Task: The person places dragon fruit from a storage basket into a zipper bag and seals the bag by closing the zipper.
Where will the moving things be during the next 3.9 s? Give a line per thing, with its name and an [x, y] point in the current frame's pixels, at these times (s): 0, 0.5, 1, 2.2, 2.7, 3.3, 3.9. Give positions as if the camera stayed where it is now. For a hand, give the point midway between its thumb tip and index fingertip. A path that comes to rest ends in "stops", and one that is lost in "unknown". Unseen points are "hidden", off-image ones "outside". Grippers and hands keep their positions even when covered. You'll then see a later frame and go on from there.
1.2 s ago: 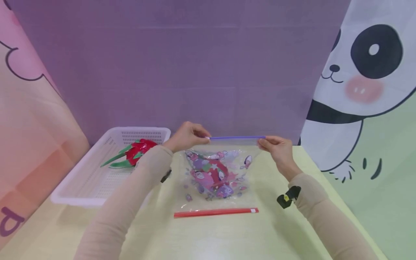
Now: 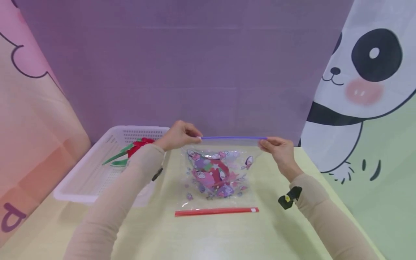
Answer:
purple-zipper printed bag with dragon fruit: [218, 168] [218, 167] [218, 168] [217, 168] [218, 165] [234, 157] [276, 145]
left hand: [203, 140] [198, 139] [195, 140] [185, 139] [183, 133] [202, 123] [246, 118]
right hand: [261, 140] [261, 140] [262, 140] [262, 140] [262, 136] [274, 121] [323, 118]

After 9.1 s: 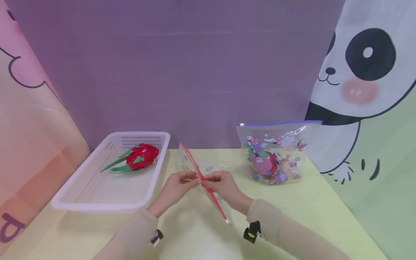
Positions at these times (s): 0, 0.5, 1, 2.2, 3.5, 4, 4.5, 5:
red-zipper printed bag: [207, 182] [203, 169] [205, 155] [206, 170] [209, 176] [212, 176] [214, 173] [213, 170]
left hand: [200, 177] [202, 157] [181, 147] [188, 167] [196, 182] [181, 189] [147, 162] [134, 154]
right hand: [203, 181] [205, 163] [230, 147] [222, 157] [220, 164] [223, 164] [225, 162] [224, 160]

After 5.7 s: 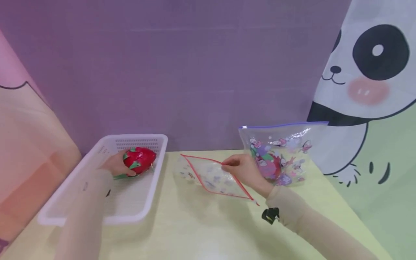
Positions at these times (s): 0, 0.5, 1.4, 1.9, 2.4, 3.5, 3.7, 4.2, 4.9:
red-zipper printed bag: [212, 178] [211, 176] [213, 175] [212, 175] [213, 175] [211, 173] [211, 174] [213, 175] [215, 186]
red dragon fruit with green leaves: [138, 161] [139, 160] [130, 155] [134, 155] [136, 156] [160, 164] [165, 168] [179, 171] [199, 170]
left hand: [135, 161] [136, 162] [124, 160] [128, 159] [130, 159] [155, 167] [160, 170] [173, 173] [192, 172]

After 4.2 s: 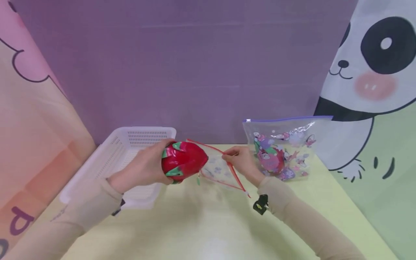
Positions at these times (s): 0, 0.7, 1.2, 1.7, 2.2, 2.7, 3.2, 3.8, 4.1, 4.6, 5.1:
red-zipper printed bag: [216, 167] [219, 177] [223, 177] [220, 175] [214, 173] [214, 170] [212, 170] [212, 166] [212, 168] [218, 172] [215, 169]
red dragon fruit with green leaves: [183, 160] [202, 160] [203, 168] [198, 166] [194, 159] [200, 167] [207, 174] [211, 172] [212, 173] stops
left hand: [178, 163] [196, 161] [197, 168] [191, 165] [188, 159] [196, 164] [206, 170] [211, 169] [212, 171] [212, 169] [191, 157]
right hand: [224, 155] [224, 157] [220, 154] [215, 154] [214, 152] [214, 149] [208, 150] [210, 150] [208, 150] [217, 139] [220, 133]

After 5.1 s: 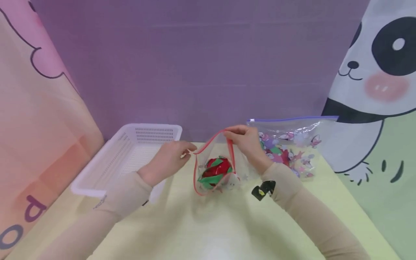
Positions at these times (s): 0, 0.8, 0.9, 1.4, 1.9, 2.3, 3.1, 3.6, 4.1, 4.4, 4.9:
red-zipper printed bag: [218, 166] [223, 163] [224, 163] [225, 158] [226, 155] [224, 155] [220, 151] [220, 151] [217, 152] stops
red dragon fruit with green leaves: [216, 173] [219, 171] [221, 170] [225, 167] [226, 165] [225, 165] [223, 165] [225, 168] [221, 168] stops
left hand: [196, 154] [205, 154] [203, 153] [200, 144] [200, 137] [197, 137] [187, 122] [186, 120] [184, 124] [185, 126] [180, 124]
right hand: [225, 131] [231, 128] [231, 128] [234, 125] [245, 129] [249, 156] [261, 137] [262, 127] [258, 127] stops

